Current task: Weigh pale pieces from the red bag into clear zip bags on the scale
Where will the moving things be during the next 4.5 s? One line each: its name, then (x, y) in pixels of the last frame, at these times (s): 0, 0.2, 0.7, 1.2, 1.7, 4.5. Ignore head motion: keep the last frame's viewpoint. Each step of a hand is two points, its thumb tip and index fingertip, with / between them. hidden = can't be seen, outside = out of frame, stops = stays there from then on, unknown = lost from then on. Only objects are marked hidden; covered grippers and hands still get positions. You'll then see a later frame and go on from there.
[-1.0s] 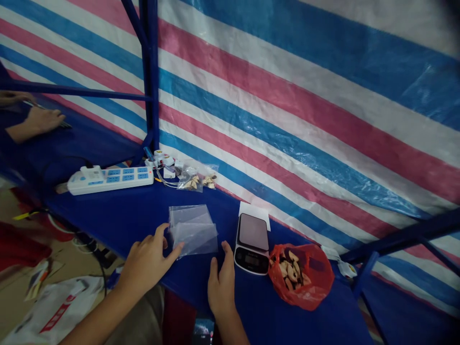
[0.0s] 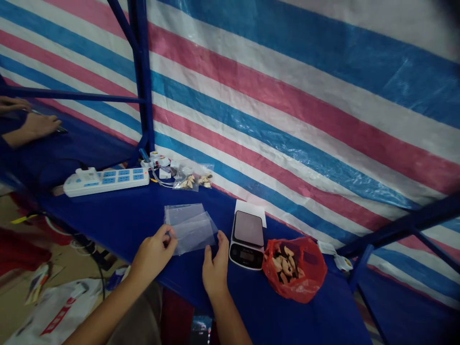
clear zip bag: (195, 233) (196, 230) (198, 223) (195, 215) hidden hidden
clear zip bag: (186, 178) (186, 178) (186, 178) (186, 178) (186, 178) (351, 274)
clear zip bag: (205, 177) (205, 177) (205, 177) (205, 177) (205, 177) (361, 272)
left hand: (175, 236)/(174, 236) (178, 230)/(178, 228) (188, 236)/(194, 232) (196, 225)/(199, 223) (194, 168)/(195, 156) (287, 267)/(301, 249)
right hand: (211, 246)/(218, 231) (213, 247)/(219, 233) (211, 248)/(219, 233) (210, 248)/(216, 234) (211, 248)/(215, 237) (353, 286)/(356, 276)

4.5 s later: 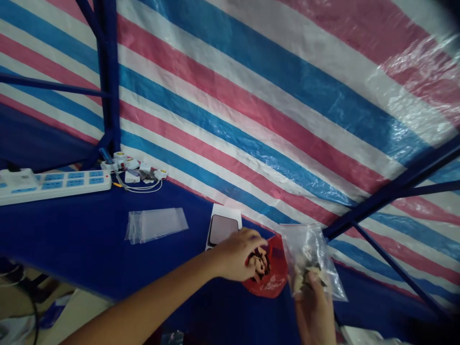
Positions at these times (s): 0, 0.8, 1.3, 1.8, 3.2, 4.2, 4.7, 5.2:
clear zip bag: (309, 264) (279, 262) (271, 250) (272, 247) (161, 256) (159, 267) (158, 266) hidden
clear zip bag: (316, 261) (284, 260) (274, 247) (275, 244) (174, 209) (174, 209) (174, 209) (188, 204)
red plastic bag of pale pieces: (267, 268) (263, 267) (263, 266) (264, 266) (260, 259) stops
left hand: (258, 265)/(270, 247) (260, 247)/(260, 230) (256, 243)/(255, 230) (253, 243)/(253, 232) (138, 245)/(141, 248) (142, 253)/(148, 239) (140, 243)/(145, 231) (149, 222)/(154, 212)
right hand: (310, 274)/(313, 265) (289, 272)/(282, 254) (275, 246)/(270, 237) (284, 237)/(283, 240) (183, 234)/(191, 231) (150, 285)/(168, 252) (174, 235)/(178, 233) (186, 202)/(195, 202)

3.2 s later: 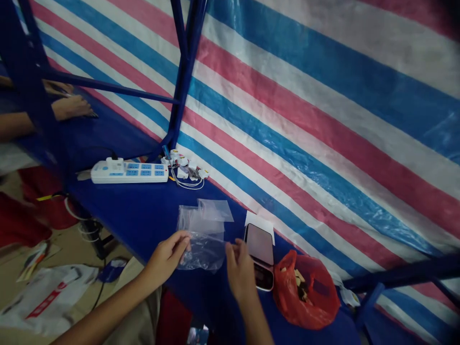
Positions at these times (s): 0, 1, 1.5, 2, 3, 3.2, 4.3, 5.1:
stack of clear zip bags: (199, 223) (199, 223) (199, 223) (206, 227) (195, 226) (200, 236) (206, 231) (209, 226)
clear zip bag: (203, 252) (200, 261) (201, 260) hidden hidden hidden hidden hidden
clear zip bag: (215, 210) (215, 210) (215, 210) (229, 207) stops
left hand: (193, 239)/(192, 242) (192, 246)/(195, 233) (193, 237)/(195, 226) (199, 218)/(203, 209) (193, 217)/(191, 196) (192, 223)/(190, 197) (192, 231)/(201, 212) (192, 224)/(198, 211)
right hand: (229, 238)/(232, 236) (196, 278)/(211, 250) (221, 236)/(222, 235) (227, 205)/(233, 206) (212, 239)/(222, 229) (209, 238)/(211, 231) (218, 240)/(225, 229) (220, 232)/(222, 226)

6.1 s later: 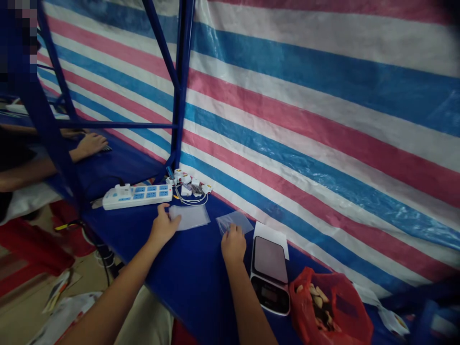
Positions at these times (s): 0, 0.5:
clear zip bag: (234, 223) (221, 252)
left hand: (179, 216)/(169, 206) (201, 245)/(205, 231)
right hand: (229, 234)/(229, 229) (229, 261)/(224, 257)

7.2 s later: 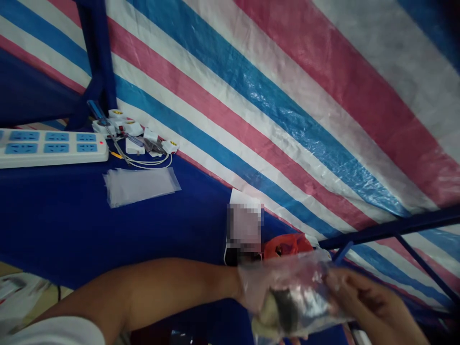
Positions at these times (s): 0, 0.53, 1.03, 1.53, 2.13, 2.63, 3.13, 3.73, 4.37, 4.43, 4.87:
clear zip bag: hidden (257, 230) (260, 232) (260, 232) (257, 230) (279, 238) (290, 239) (284, 233) (259, 227) (259, 229) (255, 229)
small bunch of pale pieces: hidden (247, 224) (248, 226) (248, 226) (249, 225) (273, 235) (280, 251) (275, 266) (282, 277) (283, 277) (286, 264)
left hand: (294, 276)/(302, 312) (283, 305)/(284, 316) (286, 319)/(283, 319) (281, 331)/(282, 325) (286, 321)/(280, 316) (279, 222)/(271, 225) (296, 221)/(291, 225) (281, 215)/(282, 217) (249, 213)/(254, 213) (247, 214)/(253, 214) (241, 216)/(247, 213)

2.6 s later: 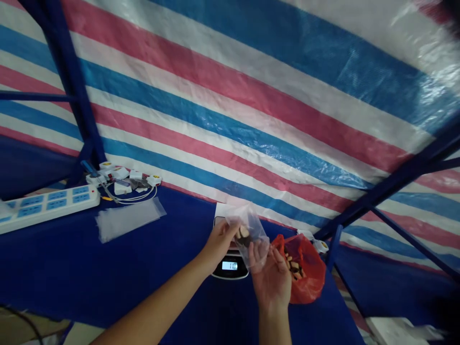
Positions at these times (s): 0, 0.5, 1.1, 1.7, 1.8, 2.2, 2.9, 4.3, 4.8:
clear zip bag: (247, 236) (257, 235) (256, 231) (236, 232) (236, 233) (232, 234) (231, 226) (222, 228) (220, 228)
small bunch of pale pieces: (243, 235) (252, 248) (260, 266) (263, 273) (262, 272) (256, 258) (243, 236) (227, 238) (226, 238)
left hand: (241, 221)/(241, 226) (256, 217)/(258, 222) (250, 215)/(253, 218) (225, 221)/(230, 220) (224, 222)/(229, 221) (218, 225)/(223, 222) (239, 231)/(243, 233) (223, 230)/(226, 230) (222, 231)/(226, 232)
right hand: (272, 248)/(271, 246) (265, 260)/(260, 254) (267, 251)/(263, 253) (268, 253)/(267, 258) (267, 252)/(265, 257) (259, 255)/(260, 248) (243, 240)/(245, 225) unknown

